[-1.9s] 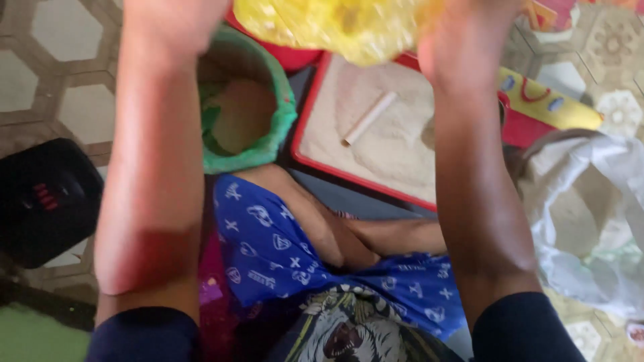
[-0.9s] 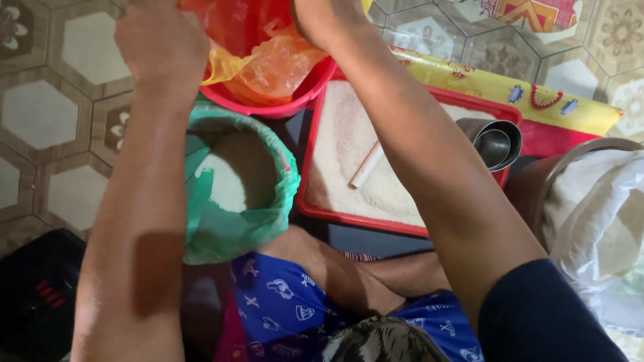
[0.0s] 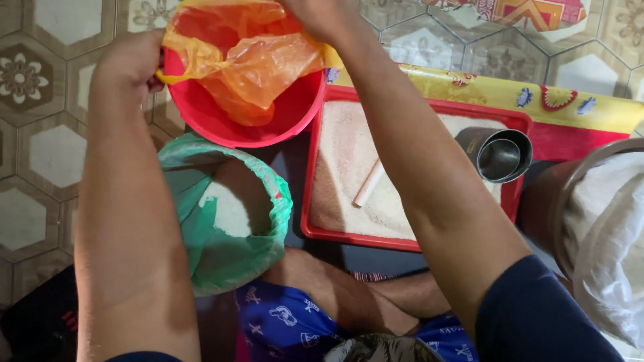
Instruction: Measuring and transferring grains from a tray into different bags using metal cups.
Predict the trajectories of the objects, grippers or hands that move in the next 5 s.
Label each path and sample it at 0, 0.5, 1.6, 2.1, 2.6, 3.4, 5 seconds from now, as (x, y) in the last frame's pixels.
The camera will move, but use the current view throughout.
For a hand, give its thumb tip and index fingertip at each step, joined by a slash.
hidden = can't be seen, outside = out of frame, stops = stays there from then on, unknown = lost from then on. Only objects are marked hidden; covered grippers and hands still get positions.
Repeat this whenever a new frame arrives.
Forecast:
yellow plastic bag: (247, 60) (244, 54) (231, 77) (236, 79) (229, 77) (223, 76) (237, 68)
left hand: (173, 37)/(176, 53) (152, 40)/(177, 55) (203, 125)/(195, 83) (183, 143)/(177, 135) (155, 110)/(155, 106) (166, 49)/(123, 37) unknown

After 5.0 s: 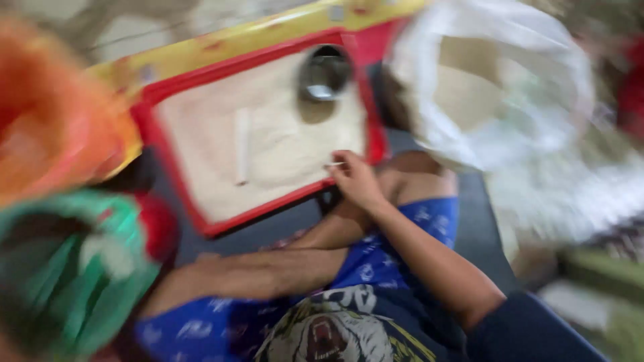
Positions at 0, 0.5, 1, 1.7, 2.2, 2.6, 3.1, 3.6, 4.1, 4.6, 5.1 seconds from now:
small metal cup: (323, 80) (323, 80) (323, 80) (323, 80) (323, 80) (323, 80) (332, 70) (335, 82) (328, 53) (276, 185) (269, 178)
right hand: (330, 171)/(331, 153) (331, 187)/(328, 174) (323, 186)/(318, 178) (396, 179)/(391, 171) (486, 103)/(461, 93) (376, 124)/(371, 106) (320, 84)/(329, 89) (323, 89)/(338, 81) (324, 72)/(329, 73) (288, 198)/(289, 195) (325, 82)/(350, 81)

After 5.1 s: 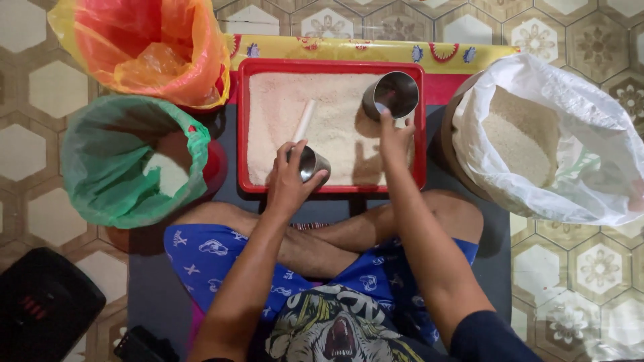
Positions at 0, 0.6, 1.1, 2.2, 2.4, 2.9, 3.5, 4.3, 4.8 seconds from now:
large metal cup: (391, 97) (359, 98) (401, 137) (360, 143) (381, 139) (390, 123) (374, 120) (350, 114) (365, 109)
small metal cup: (312, 166) (314, 166) (306, 165) (313, 142) (324, 146) (328, 134) (329, 138) (322, 137) (329, 139)
left hand: (326, 175)/(306, 140) (322, 171)/(306, 141) (304, 162)/(292, 138) (333, 167)/(291, 122) (333, 167)/(309, 130) (328, 159)/(332, 154) (329, 157)/(329, 151) (325, 158)/(322, 156) (323, 161)/(321, 155)
right hand: (385, 112)/(407, 120) (352, 121)/(386, 100) (372, 149)/(437, 124) (356, 148)/(369, 152) (384, 145)/(389, 148) (372, 135)/(421, 124) (342, 146)/(414, 116) (330, 147)/(386, 102) (346, 140)/(400, 99)

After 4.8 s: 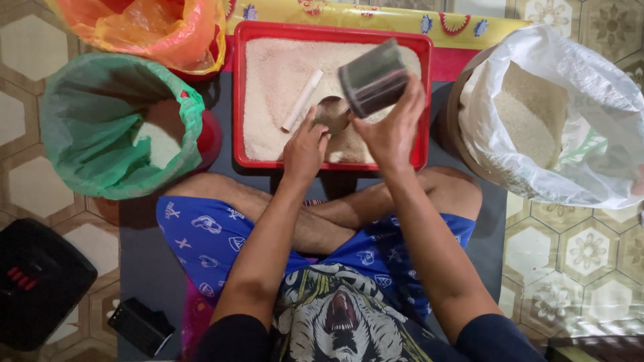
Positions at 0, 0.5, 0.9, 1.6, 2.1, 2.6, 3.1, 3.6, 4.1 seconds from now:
large metal cup: (374, 78) (408, 60) (373, 75) (403, 110) (402, 113) (407, 113) (397, 107) (390, 99) (368, 89)
left hand: (326, 136)/(324, 131) (324, 140)/(322, 133) (323, 141)/(321, 133) (317, 130)/(303, 108) (296, 133)/(292, 120) stops
right hand: (352, 113)/(411, 69) (387, 88)/(440, 47) (355, 101)/(402, 65) (404, 119)/(415, 120) (403, 122)/(420, 121) (425, 117)/(412, 120) (397, 121)/(420, 109) (368, 126)/(433, 93) (348, 127)/(408, 75)

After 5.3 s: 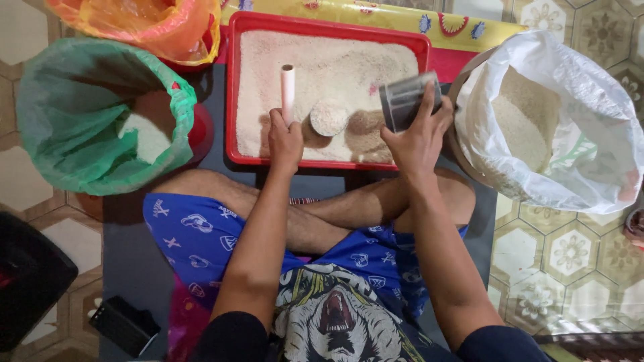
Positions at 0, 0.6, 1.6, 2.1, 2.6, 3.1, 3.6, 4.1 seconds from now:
large metal cup: (410, 101) (399, 120) stops
small metal cup: (328, 119) (328, 119) (328, 119) (327, 120) (330, 120) (254, 96) (104, 107) (107, 106)
white plastic tube: (288, 95) (351, 86) (347, 152) (344, 146) stops
left hand: (295, 124)/(288, 113) (321, 106)/(324, 87) (306, 156)/(316, 142) (333, 155)/(310, 111) (343, 140)/(319, 99) (269, 103)/(205, 76) (68, 120)/(59, 108) (66, 119)/(76, 93)
right hand: (383, 132)/(428, 85) (377, 146)/(414, 102) stops

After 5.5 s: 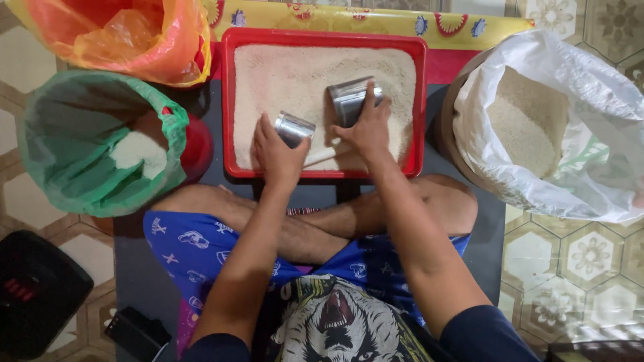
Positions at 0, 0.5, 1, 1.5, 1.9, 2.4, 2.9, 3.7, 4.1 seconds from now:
large metal cup: (354, 101) (348, 109) (387, 92) (363, 71) (348, 68) (342, 73) (386, 108) (375, 130) (366, 117)
small metal cup: (293, 132) (307, 124) (295, 119) (318, 100) (316, 103) (315, 108) stops
red bucket lined with green bag: (109, 143) (109, 143) (109, 143) (109, 143) (109, 143) (109, 143) (127, 124) stops
left hand: (306, 140)/(263, 115) (319, 135)/(284, 116) (309, 133)/(287, 116) (319, 127)/(323, 111) (316, 146)/(318, 117) (223, 137)/(177, 111) (202, 126)/(194, 124) (307, 164)/(310, 153) (295, 163)/(299, 144)
right hand: (330, 131)/(371, 82) (335, 131)/(369, 96) (384, 110)/(422, 90) (345, 110)/(392, 47) (336, 109)/(364, 46) (339, 115)/(346, 64) (358, 142)/(408, 95) (344, 151)/(392, 119) (350, 131)/(399, 110)

